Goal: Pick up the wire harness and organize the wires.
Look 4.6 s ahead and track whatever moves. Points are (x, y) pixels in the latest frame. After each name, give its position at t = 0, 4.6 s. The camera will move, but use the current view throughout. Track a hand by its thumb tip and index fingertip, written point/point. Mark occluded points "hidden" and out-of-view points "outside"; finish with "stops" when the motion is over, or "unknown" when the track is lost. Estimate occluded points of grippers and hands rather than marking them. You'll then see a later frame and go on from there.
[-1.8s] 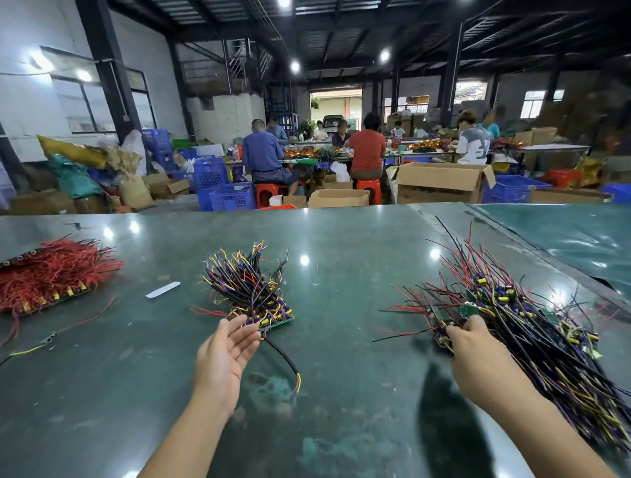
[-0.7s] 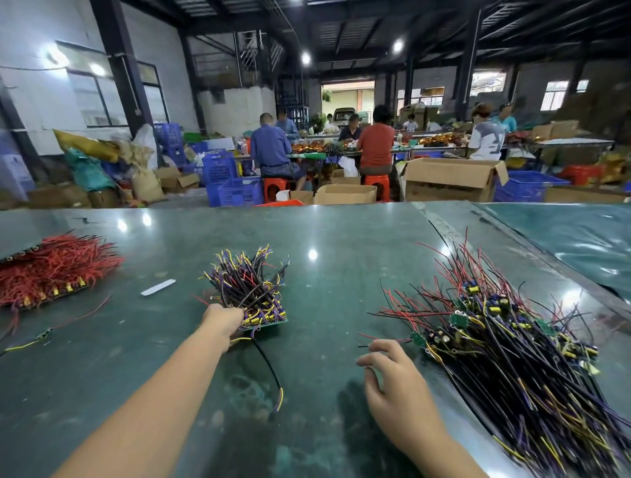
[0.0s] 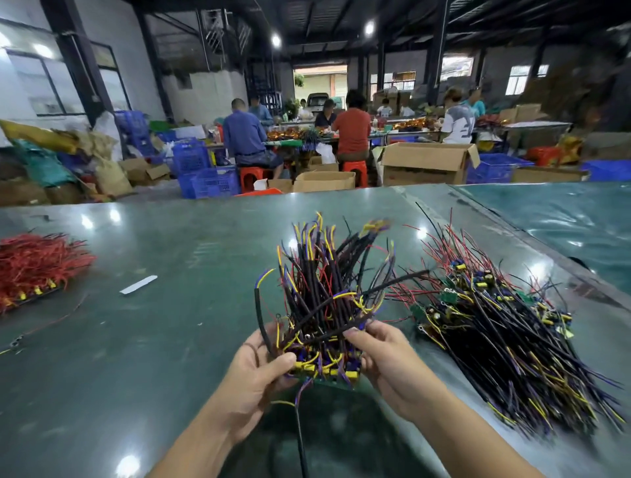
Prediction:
large bundle of wired circuit boards: (323, 315) (300, 377)
right hand: (342, 332)/(334, 326) (359, 353)/(341, 348)

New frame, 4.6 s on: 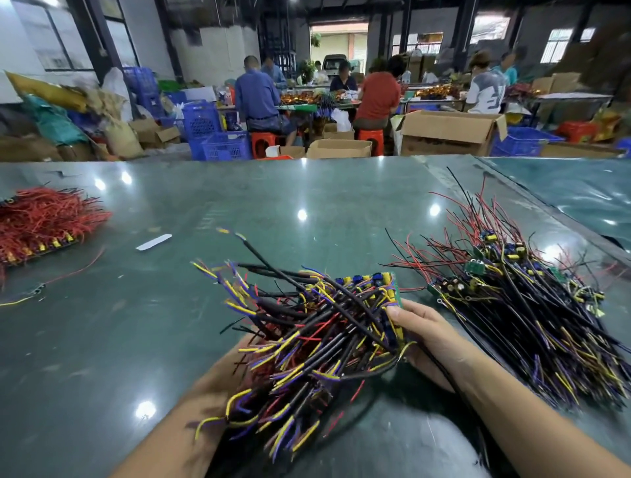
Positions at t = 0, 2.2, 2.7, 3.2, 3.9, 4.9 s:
large bundle of wired circuit boards: (320, 335) hidden hidden (255, 252) (199, 252) (199, 252)
medium bundle of wired circuit boards: hidden hidden (371, 301) (373, 292) (368, 277) (322, 306)

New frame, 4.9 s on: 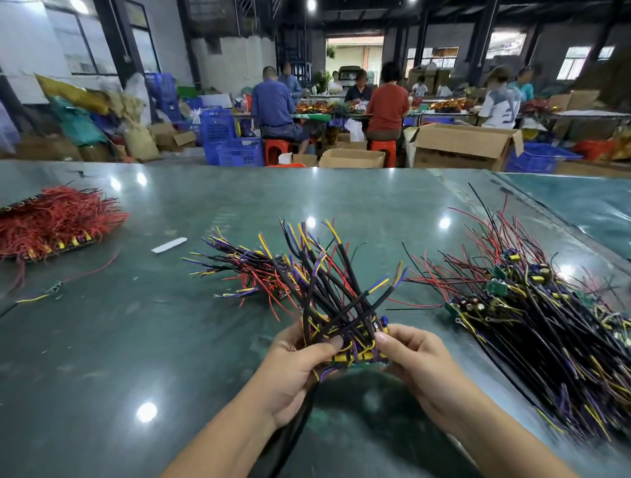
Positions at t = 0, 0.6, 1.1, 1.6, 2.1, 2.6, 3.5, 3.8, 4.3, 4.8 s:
medium bundle of wired circuit boards: (340, 320) (385, 305) (328, 278) (302, 285) (274, 292) stops
small bundle of wired circuit boards: hidden (301, 321) (281, 311) (282, 307) (338, 340) (347, 330) (345, 345) (346, 350) (347, 356) (342, 357)
left hand: (344, 349)/(345, 329) (318, 326)/(323, 315) (291, 307)/(296, 295) (261, 284)/(296, 285) (326, 327)/(350, 329) (341, 343)/(346, 331) (339, 355)/(347, 346) (343, 355)/(349, 349) (341, 365)/(351, 354) (336, 365)/(350, 355)
right hand: (374, 337)/(363, 347) (397, 318)/(380, 315) (334, 291)/(332, 299) (313, 281)/(307, 291) (345, 344)/(340, 343) (355, 347)/(349, 344) (352, 354)/(346, 353) (352, 358)/(341, 357) (355, 375)/(347, 367) (355, 371)/(345, 366)

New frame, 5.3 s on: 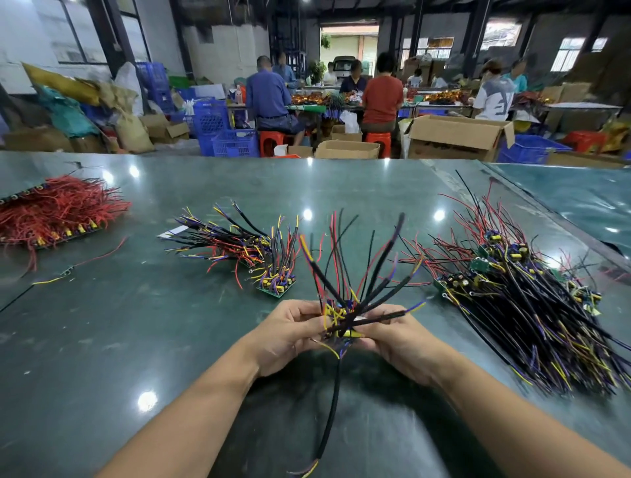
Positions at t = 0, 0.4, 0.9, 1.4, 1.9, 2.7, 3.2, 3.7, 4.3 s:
small bundle of wired circuit boards: (341, 317) (349, 295) (315, 273) (321, 274) stops
wire harness with small circuit board: hidden hidden hidden hidden hidden (316, 295) (312, 291) (354, 321) (338, 316)
wire harness with small circuit board: hidden hidden hidden hidden hidden (388, 303) (378, 332) stops
left hand: (337, 323)/(347, 315) (282, 278)/(285, 272) (269, 270)/(267, 252) (339, 316)/(328, 297) (342, 318)/(336, 312) (321, 295)/(313, 290) (318, 294)/(318, 285) (351, 309)/(363, 308) (316, 288)/(330, 300)
right hand: (347, 330)/(339, 322) (350, 297)/(347, 296) (323, 275)/(333, 286) (338, 326)/(335, 326) (351, 319)/(347, 326) (384, 299)/(384, 308) (378, 295)/(383, 293) (360, 317)/(361, 319) (338, 328)/(371, 333)

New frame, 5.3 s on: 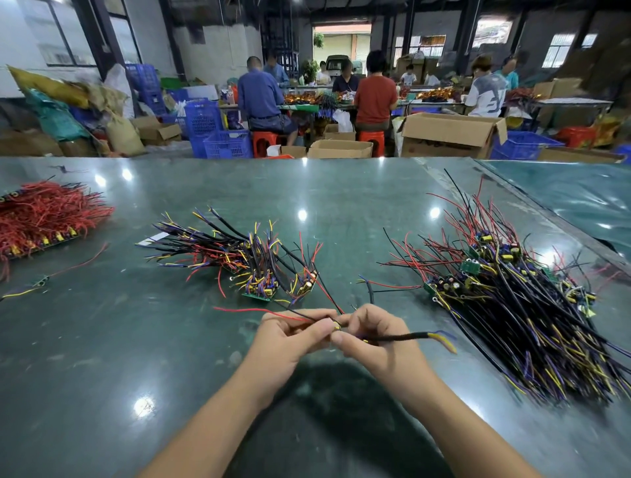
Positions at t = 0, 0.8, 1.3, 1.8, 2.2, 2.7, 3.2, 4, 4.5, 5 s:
wire harness with small circuit board: (336, 327) (317, 314) (323, 320) (316, 324) (298, 311) (292, 307) (286, 308) (453, 278) (436, 296) (436, 296)
wire harness with small circuit board: (364, 343) (364, 343) (364, 343) (364, 343) (364, 343) (364, 343) (364, 343) (364, 343) (368, 328) (331, 342)
left hand: (332, 326)/(339, 316) (312, 310)/(317, 303) (315, 311)/(327, 310) (330, 331)/(326, 320) (314, 323)/(308, 307) (303, 312)/(302, 300) (300, 313)/(297, 305) (310, 314)/(314, 297) (318, 325)/(328, 324) (325, 331)/(333, 334)
right hand: (330, 338)/(353, 339) (341, 328)/(338, 324) (348, 320)/(348, 315) (347, 332)/(362, 316) (364, 313)/(361, 306) (422, 287)/(387, 310) (384, 296)/(432, 251) (462, 301)/(460, 278) (365, 318)/(360, 312) (326, 334)/(328, 340)

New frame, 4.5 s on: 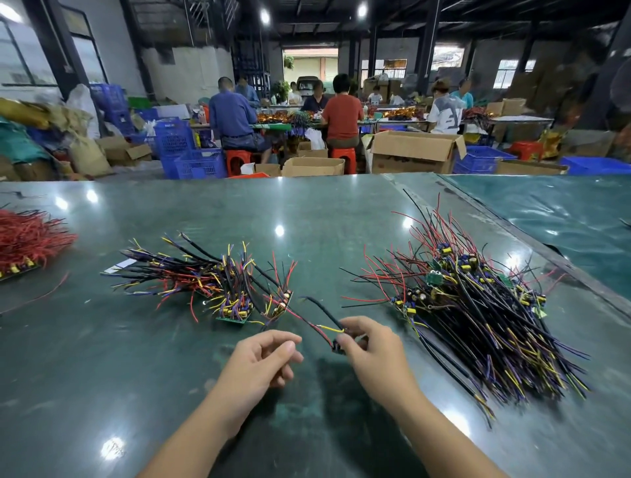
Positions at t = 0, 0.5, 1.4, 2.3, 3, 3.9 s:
wire harness with small circuit board: (341, 344) (305, 361) (321, 340) (305, 350) (332, 330) (310, 342)
left hand: (292, 344)/(302, 343) (299, 349)/(307, 353) (293, 338)/(309, 342) (231, 306)/(252, 309) (259, 335)/(270, 351) (234, 302)/(259, 301)
right hand: (338, 334)/(334, 328) (300, 353)/(302, 359) (319, 336)/(338, 338) (303, 348)/(319, 354) (333, 326)/(342, 329) (313, 341)/(326, 343)

